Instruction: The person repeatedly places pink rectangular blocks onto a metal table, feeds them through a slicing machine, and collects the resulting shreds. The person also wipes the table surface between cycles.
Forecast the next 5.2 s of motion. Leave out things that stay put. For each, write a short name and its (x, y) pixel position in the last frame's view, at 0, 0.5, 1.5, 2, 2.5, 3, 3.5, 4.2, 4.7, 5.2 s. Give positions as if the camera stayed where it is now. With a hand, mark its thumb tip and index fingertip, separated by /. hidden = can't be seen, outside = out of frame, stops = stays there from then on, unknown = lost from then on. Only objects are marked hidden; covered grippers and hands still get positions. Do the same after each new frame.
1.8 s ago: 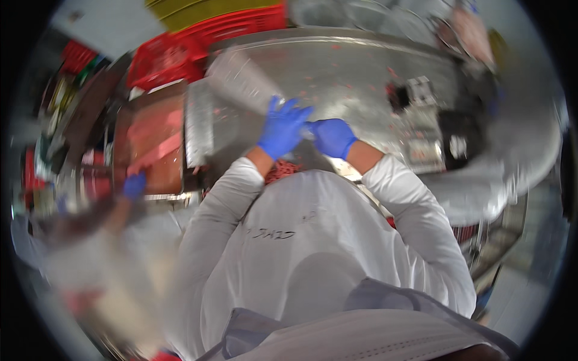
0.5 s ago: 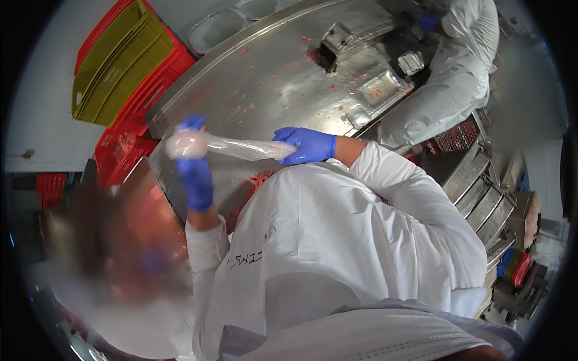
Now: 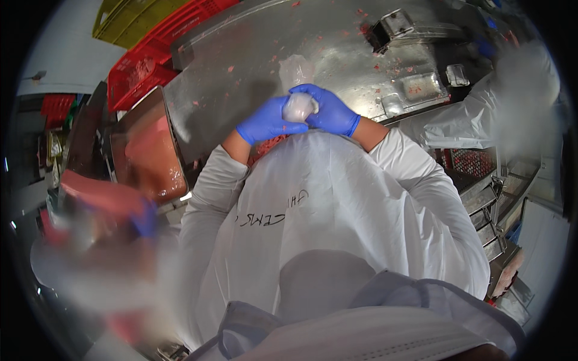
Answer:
small metal scraper: hidden hidden hidden hidden hidden hidden hidden (393, 114) (279, 144) (313, 126)
pile of pink scraps: (269, 145) (269, 145) (269, 145) (269, 145) (269, 145) (269, 145) (269, 145) (272, 155) (253, 158) (246, 158)
left hand: (300, 119)/(303, 107) (291, 112)/(288, 92) (71, 203)/(76, 182) (191, 177)/(188, 172) (126, 221)/(115, 206) (162, 191)/(150, 174) (222, 115)/(222, 93) (242, 174)/(242, 160) (235, 176)/(229, 162) (232, 193)/(222, 183)
right hand: (301, 119)/(293, 93) (310, 119)/(293, 102) (350, 45)/(351, 17) (340, 108)/(337, 83) (351, 109)/(348, 87) (359, 102)/(356, 81) (407, 86)/(416, 74) (391, 118)/(400, 102) (279, 153)/(274, 142) (314, 131)/(310, 123)

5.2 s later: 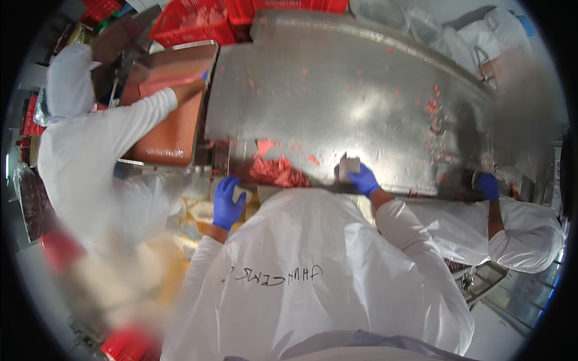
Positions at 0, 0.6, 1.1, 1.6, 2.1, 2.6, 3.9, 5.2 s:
small metal scraper: (350, 168) (358, 125) hidden hidden hidden hidden hidden hidden
long pink block: hidden (446, 116) (446, 116) (446, 116) (446, 116) (439, 105) (431, 103) (351, 94)
clear plastic sleeve: hidden hidden hidden hidden (416, 112) (402, 113) (396, 116) (328, 115)
left hand: (243, 195)/(237, 180) (270, 169)/(268, 148) (268, 146)/(264, 129) (285, 142)/(282, 138) (367, 125)/(366, 116) (414, 119)/(415, 99) (396, 128)/(398, 107) (313, 126)/(306, 95)
right hand: (349, 173)/(347, 163) (349, 136)/(343, 111) (380, 207)/(396, 190) (396, 190)/(409, 176) (412, 149)/(412, 143) (424, 129)/(421, 124) (423, 120)/(420, 116) (398, 131)/(396, 119)

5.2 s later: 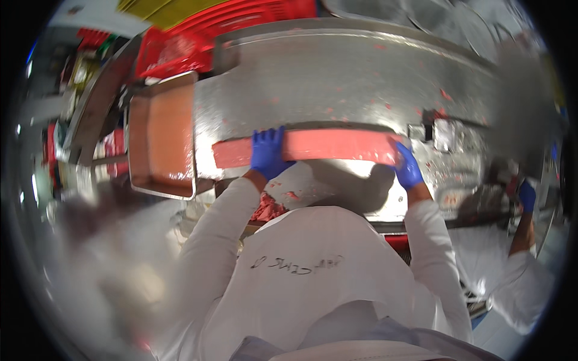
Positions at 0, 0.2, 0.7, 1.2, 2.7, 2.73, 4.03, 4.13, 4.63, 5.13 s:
long pink block: (309, 146) (290, 161) (194, 203) (173, 186) (144, 205) stops
clear plastic sleeve: (309, 146) (310, 154) (265, 161) (244, 168) (318, 195) (315, 194) (256, 197) (297, 209) (311, 200) (302, 206)
left hand: (293, 161)/(281, 128) (291, 165)/(281, 133) (302, 187)/(287, 149) (222, 161)/(222, 156) (313, 193)/(318, 184) (310, 189)/(315, 182) (211, 250)/(242, 217) (268, 216)/(275, 199) (302, 213)/(305, 201) (293, 207)/(298, 194)
right hand: (391, 157)/(392, 140) (388, 174)/(401, 160) (354, 177)/(345, 150) (255, 190)/(259, 172) (331, 229)/(320, 217) (333, 233)/(321, 223) (318, 234)/(313, 219) (313, 237)/(303, 215) (308, 216)/(308, 199) (297, 240)/(295, 216)

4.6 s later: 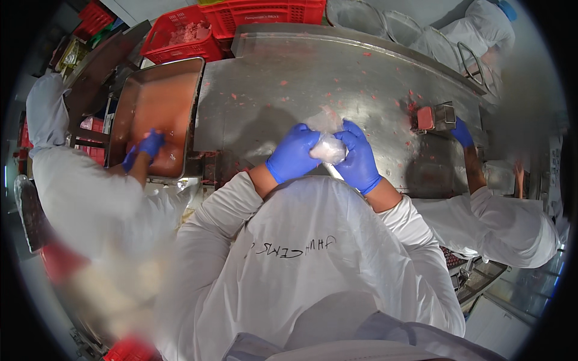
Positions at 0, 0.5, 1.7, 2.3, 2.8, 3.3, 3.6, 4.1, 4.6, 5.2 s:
clear plastic sleeve: (328, 144) (317, 154) hidden hidden hidden hidden hidden hidden hidden hidden
long pink block: (424, 118) (424, 118) (424, 118) (414, 112) (413, 121) (400, 113) (376, 111) (319, 112) (303, 128) (233, 130)
clear plastic sleeve: hidden (413, 112) (413, 112) (406, 116) (409, 125) (395, 118) (370, 115) (314, 118) (308, 133) (251, 134)
left hand: (322, 154)/(326, 139) (307, 159)/(310, 148) outside (402, 104)/(394, 106) (395, 130)/(394, 131) (361, 125)/(362, 128) (295, 123)/(301, 124) (289, 138)/(283, 107) (287, 144)/(285, 113) (290, 160)/(294, 126)
right hand: (328, 155)/(331, 136) (324, 170)/(320, 150) (380, 170)/(379, 164) (408, 134)/(401, 131) (394, 135)/(385, 130) (360, 131)/(350, 130) (330, 144)/(326, 137) (376, 121)/(373, 121) (391, 167)/(385, 160) (326, 158)/(320, 154)

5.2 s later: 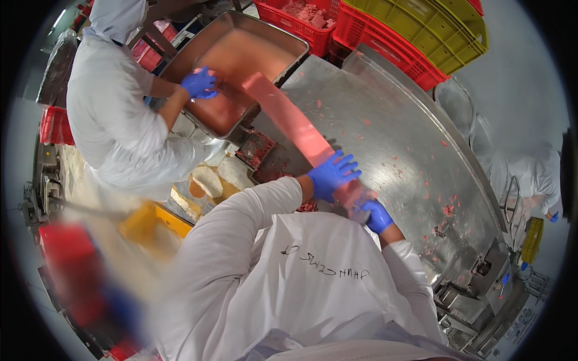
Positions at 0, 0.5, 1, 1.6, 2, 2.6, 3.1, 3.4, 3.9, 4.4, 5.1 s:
long pink block: (305, 137) (245, 98) hidden hidden hidden hidden hidden hidden hidden hidden hidden
clear plastic sleeve: (316, 150) (328, 153) (456, 154) (400, 128) (360, 197) (356, 185) (375, 198) (369, 221) (381, 231) (468, 128) hidden
long pink block: hidden hidden hidden (467, 262) (467, 262) (467, 262) (467, 262) (467, 262) (467, 262) (467, 262) (460, 226)
left hand: (333, 194)/(356, 169) (285, 115)/(288, 108) (367, 125)/(374, 114) (383, 223)/(396, 213) (320, 156)/(324, 152) (378, 178)/(381, 167) (381, 212)/(386, 195) (384, 231)/(379, 234) (380, 229)/(397, 218) (461, 143)/(461, 140) (434, 222)/(430, 215)
right hand: (362, 211)/(359, 204) (370, 221)/(374, 197) (544, 212)/(551, 197) (383, 209)/(387, 201) (402, 249)/(403, 237) (373, 244)/(377, 235) (373, 248)/(381, 224) (367, 242)/(385, 214) (388, 252)/(390, 231) (418, 234)/(413, 224) (435, 226)/(433, 217)

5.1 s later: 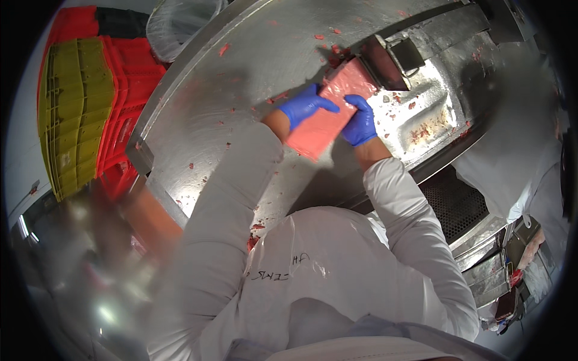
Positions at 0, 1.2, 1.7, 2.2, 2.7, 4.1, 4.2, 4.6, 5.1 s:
long pink block: (331, 108) (221, 204) (218, 225) (181, 278) (178, 266) (178, 259) stops
clear plastic sleeve: (331, 108) (227, 198) (229, 209) (191, 264) (197, 261) (222, 227) (236, 230) (220, 261) (167, 359)
left hand: (336, 106)/(332, 92) (235, 211)/(212, 189) (239, 212)/(219, 195) (229, 246)/(208, 239) (194, 244)/(188, 240) (265, 217)/(258, 207) (247, 207)/(244, 200) (213, 241)/(201, 237) (195, 343)/(144, 326)
right hand: (349, 99)/(337, 89) (285, 131)/(293, 112) (317, 185)/(322, 167) (248, 242)/(237, 233) (233, 252)/(212, 226) (316, 225)/(302, 215) (311, 229)/(297, 220) (280, 235)/(251, 212) (218, 325)/(177, 316)

